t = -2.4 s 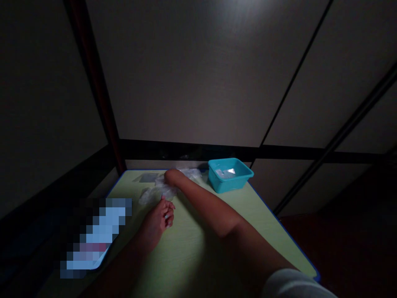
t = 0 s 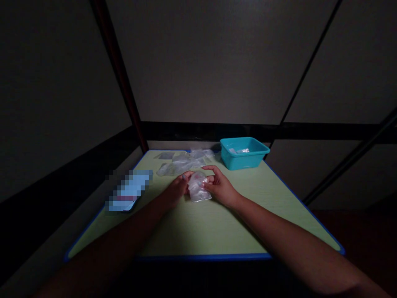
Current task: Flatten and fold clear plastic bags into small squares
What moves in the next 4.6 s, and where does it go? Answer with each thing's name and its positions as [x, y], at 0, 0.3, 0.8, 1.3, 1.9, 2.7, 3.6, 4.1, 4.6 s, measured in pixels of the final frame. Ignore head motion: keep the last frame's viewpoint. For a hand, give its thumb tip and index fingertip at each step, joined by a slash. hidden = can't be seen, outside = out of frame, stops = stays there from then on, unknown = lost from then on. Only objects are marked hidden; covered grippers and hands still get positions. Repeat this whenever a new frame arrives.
clear plastic glove: [198, 187] [200, 187] [186, 185] [193, 193] [193, 179] [199, 191] [195, 191] [202, 195] [198, 186]
left hand: [188, 176]/[199, 180] [195, 174]/[195, 179] [193, 174]/[190, 175] [194, 170]/[193, 180] [186, 168]/[184, 170] [198, 177]/[201, 178] [195, 177]/[190, 177] [200, 176]/[199, 183] [185, 166]/[183, 173]
right hand: [200, 185]/[203, 171] [203, 182]/[204, 178] [202, 184]/[202, 173] [196, 193]/[200, 193] [206, 187]/[201, 188] [199, 191]/[200, 181] [202, 186]/[202, 183] [194, 196]/[201, 191] [211, 169]/[212, 177]

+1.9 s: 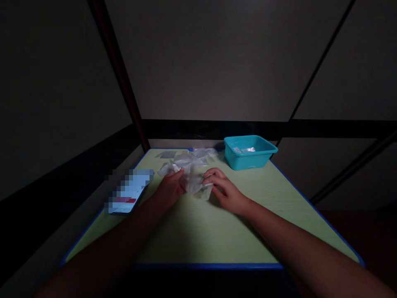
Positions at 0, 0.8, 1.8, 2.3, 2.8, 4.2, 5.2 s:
clear plastic glove: [195, 180] [202, 193] [198, 193] [205, 198] [201, 187] [204, 193] [207, 193]
left hand: [188, 168]/[186, 170] [201, 179]/[204, 179] [198, 179]/[192, 178] [203, 178]/[202, 185] [187, 167]/[185, 174] [202, 183]/[196, 186] [200, 174]/[199, 183]
right hand: [210, 189]/[204, 191] [201, 193]/[203, 182] [205, 188]/[205, 185] [197, 199]/[204, 193] [215, 170]/[215, 178] [219, 166]/[219, 169] [213, 174]/[216, 169]

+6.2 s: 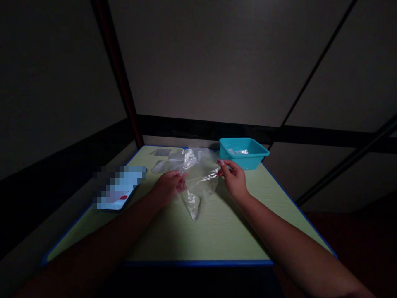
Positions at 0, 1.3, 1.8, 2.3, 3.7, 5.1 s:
clear plastic glove: [198, 180] [181, 191] [190, 201] [191, 205] [195, 189] [198, 196]
left hand: [186, 174]/[186, 175] [173, 164]/[173, 166] [192, 180]/[190, 185] unknown
right hand: [220, 161]/[217, 162] [210, 186]/[196, 199] [210, 172]/[207, 174] [210, 177]/[207, 181] [213, 174]/[217, 177] [209, 183]/[209, 169]

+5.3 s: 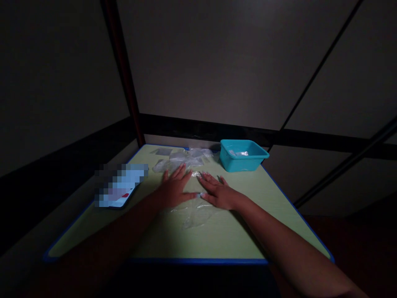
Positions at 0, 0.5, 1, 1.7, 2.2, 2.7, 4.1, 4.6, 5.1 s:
turquoise plastic basket: [243, 156] [243, 156] [243, 156] [239, 161] [242, 174] [241, 171] [241, 172] [240, 174] [238, 163]
left hand: [197, 199]/[193, 173] [198, 198]/[198, 180] [191, 187]/[190, 172] [191, 186]/[196, 174] [236, 163]/[237, 162] [231, 185]/[234, 181] [236, 182]/[236, 181] [243, 160]/[242, 162] [195, 199]/[194, 187]
right hand: [201, 196]/[199, 177] [195, 225]/[191, 190] [223, 163]/[227, 157] [235, 177]/[237, 168] [239, 199]/[234, 183] [241, 199]/[237, 184] [242, 201]/[238, 183] [241, 194]/[238, 181] [241, 182]/[244, 167]

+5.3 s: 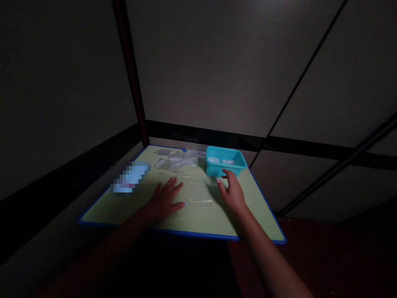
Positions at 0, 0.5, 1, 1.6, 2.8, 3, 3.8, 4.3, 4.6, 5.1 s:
left hand: [183, 205]/[183, 185] [179, 208]/[179, 188] [175, 203]/[174, 186] [174, 203]/[174, 186] [174, 212]/[173, 207] [172, 206]/[171, 206] [182, 204]/[178, 204] [182, 205]/[179, 201] [181, 205]/[179, 203] [175, 194]/[173, 197]
right hand: [217, 181]/[220, 170] [193, 193]/[198, 180] [196, 189]/[202, 178] [195, 190]/[201, 178] unknown

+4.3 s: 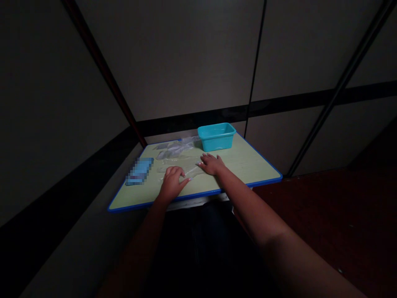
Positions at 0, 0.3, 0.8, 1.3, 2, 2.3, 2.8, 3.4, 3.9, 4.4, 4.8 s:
clear plastic glove: [186, 169] [186, 169] [185, 166] [184, 168] [183, 169] [184, 170] [182, 168] [187, 174] [185, 174] [185, 176] [184, 178]
left hand: [188, 179]/[185, 177] [188, 179]/[186, 178] [180, 172]/[179, 174] [182, 172]/[178, 168] [172, 167]/[171, 170] [175, 171]/[172, 170] [164, 166]/[175, 173] [176, 167]/[176, 169] [197, 168]/[193, 162] [189, 173]/[183, 164] [191, 169]/[188, 158]

